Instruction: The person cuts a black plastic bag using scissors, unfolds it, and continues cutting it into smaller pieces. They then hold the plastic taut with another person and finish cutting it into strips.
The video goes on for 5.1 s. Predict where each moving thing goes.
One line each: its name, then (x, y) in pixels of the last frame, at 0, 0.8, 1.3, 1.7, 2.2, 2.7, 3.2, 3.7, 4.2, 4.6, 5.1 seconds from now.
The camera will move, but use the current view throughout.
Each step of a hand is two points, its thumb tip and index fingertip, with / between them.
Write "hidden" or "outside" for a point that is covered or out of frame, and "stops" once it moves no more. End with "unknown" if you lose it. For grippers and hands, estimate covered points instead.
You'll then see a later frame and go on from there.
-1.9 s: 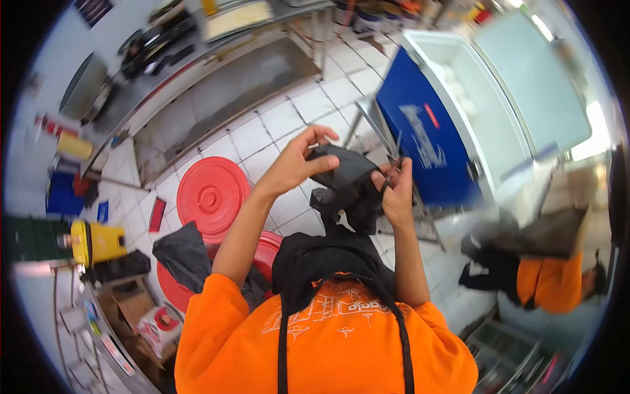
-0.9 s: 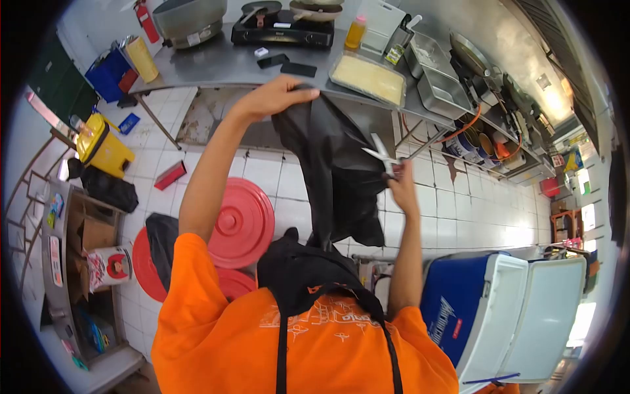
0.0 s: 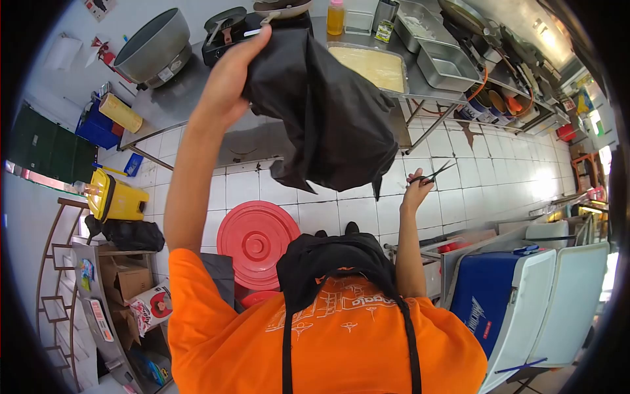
black plastic bag: (325, 113) (337, 94) (344, 84) (423, 80) (375, 115) (363, 144) (389, 179) (399, 198) (411, 208) (410, 222) (412, 241)
black-handled scissors: (431, 176) (489, 154) (524, 140) hidden (552, 64) (529, 99) (410, 149) (431, 187) (437, 237) (432, 257) (422, 281)

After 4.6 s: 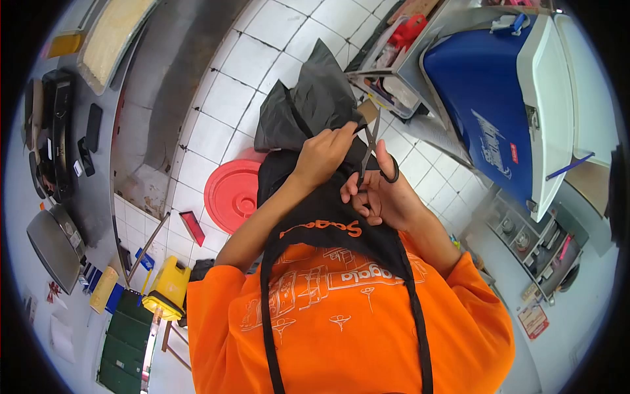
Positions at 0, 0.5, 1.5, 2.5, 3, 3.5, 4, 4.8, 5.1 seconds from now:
black plastic bag: (310, 103) (337, 114) (337, 118) (340, 122) (325, 117) (317, 120) (320, 128) (305, 132) (310, 131)
black-handled scissors: (372, 148) (388, 170) (357, 178) (379, 163) (364, 143) (363, 138) (362, 117) (348, 99) (354, 102)
left hand: (348, 138)/(353, 125) (365, 159)/(371, 155) (353, 163)/(344, 166) (358, 182)/(353, 177) (351, 178)/(342, 176) (346, 187)/(336, 184) (337, 204)/(326, 199) (301, 210)/(294, 209) (300, 210)/(294, 210)
right hand: (388, 136)/(360, 192) (397, 166)/(367, 208) (354, 184)/(349, 221) (385, 159)/(370, 200) (365, 141)/(358, 179) (365, 129)/(356, 167) (364, 107)/(347, 137) (355, 92)/(339, 127) (359, 93)/(331, 121)

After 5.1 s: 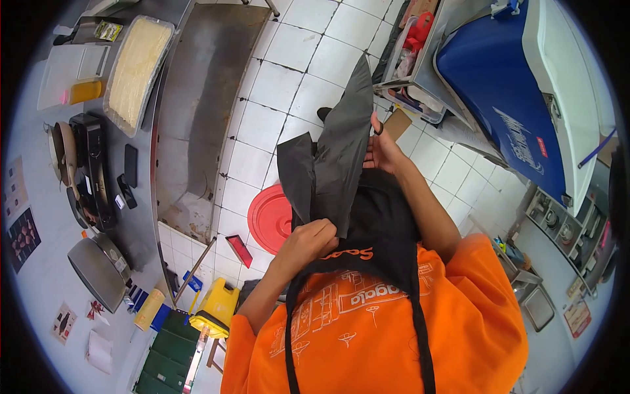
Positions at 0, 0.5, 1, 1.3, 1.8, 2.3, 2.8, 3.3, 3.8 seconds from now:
black plastic bag: (333, 158) (334, 155) (318, 164) (300, 164) (295, 168) (282, 212) (256, 224) (254, 250) (198, 136)
black-handled scissors: (375, 120) (384, 105) (385, 80) (373, 71) (362, 51) (373, 26) (278, 115) (274, 57) outside
left hand: (332, 234)/(325, 235) (306, 253)/(300, 253) (245, 275)/(253, 276) (235, 282)/(248, 288) (233, 302)/(245, 302) (245, 328)/(244, 334) (222, 317)/(235, 320) (262, 387)/(267, 378) (199, 200)/(188, 201)
right hand: (378, 110)/(357, 141) (385, 97)/(359, 121) (381, 75)/(356, 94) (372, 63)/(353, 80) (362, 43)/(346, 64) (366, 14)/(365, 39) (271, 124)/(284, 120) (264, 67)/(269, 64) (148, 44)/(162, 12)

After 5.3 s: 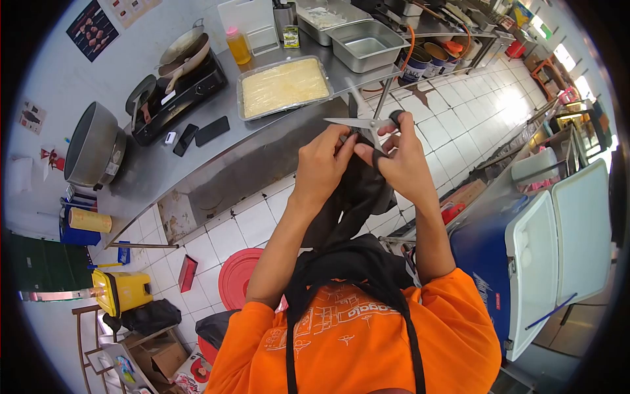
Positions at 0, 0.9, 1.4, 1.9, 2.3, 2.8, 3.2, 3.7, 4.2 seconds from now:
black plastic bag: (356, 187) (384, 166) (399, 164) (409, 178) (416, 190) (400, 202) (398, 190) (362, 182) (371, 165)
black-handled scissors: (373, 125) (404, 190) (412, 197) (425, 195) (441, 193) (477, 192) (435, 154) (413, 154) (477, 132)
left hand: (354, 136)/(346, 131) (392, 153)/(390, 144) (401, 188)/(404, 158) (403, 223)/(413, 184) (395, 211)/(409, 184) (378, 209)/(386, 183) (387, 205)/(385, 180) (329, 152)/(328, 146) (324, 118)/(321, 107)
right hand: (371, 148)/(389, 126) (409, 196)/(383, 235) (396, 209)/(398, 232) (411, 202)/(407, 230) (435, 195)/(424, 228) (461, 178)/(450, 199) (416, 165)/(431, 158) (397, 170)/(415, 151) (453, 144)/(473, 136)

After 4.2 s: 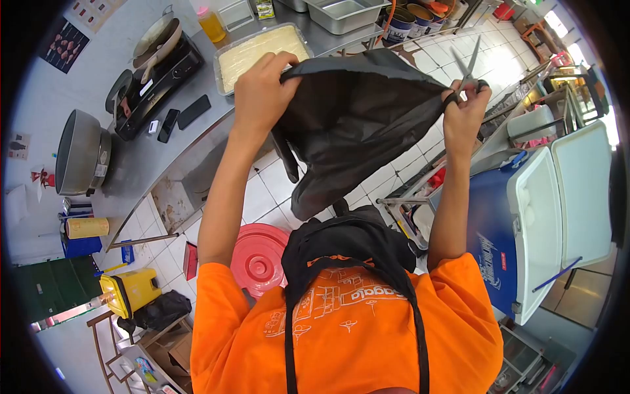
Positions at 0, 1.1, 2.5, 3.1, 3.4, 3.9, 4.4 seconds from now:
black plastic bag: (354, 118) (340, 175) (325, 128) (320, 141) (337, 157) (367, 148) (388, 135)
black-handled scissors: (468, 79) (383, 158) (291, 48) (335, 206) (341, 189) (385, 182) (405, 181)
left hand: (298, 75)/(293, 64) (315, 175)/(319, 171) (274, 156)/(285, 164) (294, 133)/(307, 133) (319, 132)/(336, 136) (379, 166)/(367, 143) (401, 152)/(396, 146)
right hand: (443, 92)/(464, 83) (375, 177)/(383, 161) (317, 52)/(314, 31) (336, 222)/(357, 231) (337, 204)/(354, 220) (393, 183)/(372, 225) (411, 181)/(385, 222)

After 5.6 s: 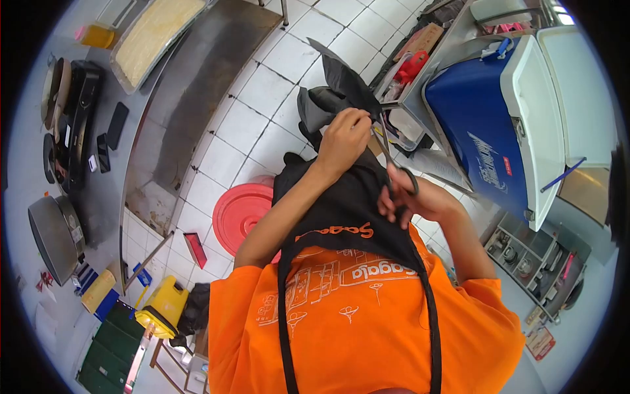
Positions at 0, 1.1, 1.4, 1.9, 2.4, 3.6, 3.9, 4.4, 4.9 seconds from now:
black plastic bag: (340, 94) (323, 78) (333, 83) (336, 84) (309, 97) (278, 115) (296, 59) (320, 43) (316, 68)
black-handled scissors: (388, 158) outside outside (439, 34) (412, 30) outside outside outside (352, 140)
left hand: (366, 123)/(365, 120) (273, 140)/(294, 132) (316, 103)/(346, 96) (344, 114)/(356, 116) (313, 113)/(344, 106) (266, 183)/(278, 180) (277, 130)/(302, 122) (305, 103)/(321, 99) (319, 85)/(326, 91)
right hand: (400, 154)/(397, 202) outside outside (424, 44)/(441, 37) (394, 33)/(409, 25) (295, 7)/outside outside outside (360, 143)/(347, 191)

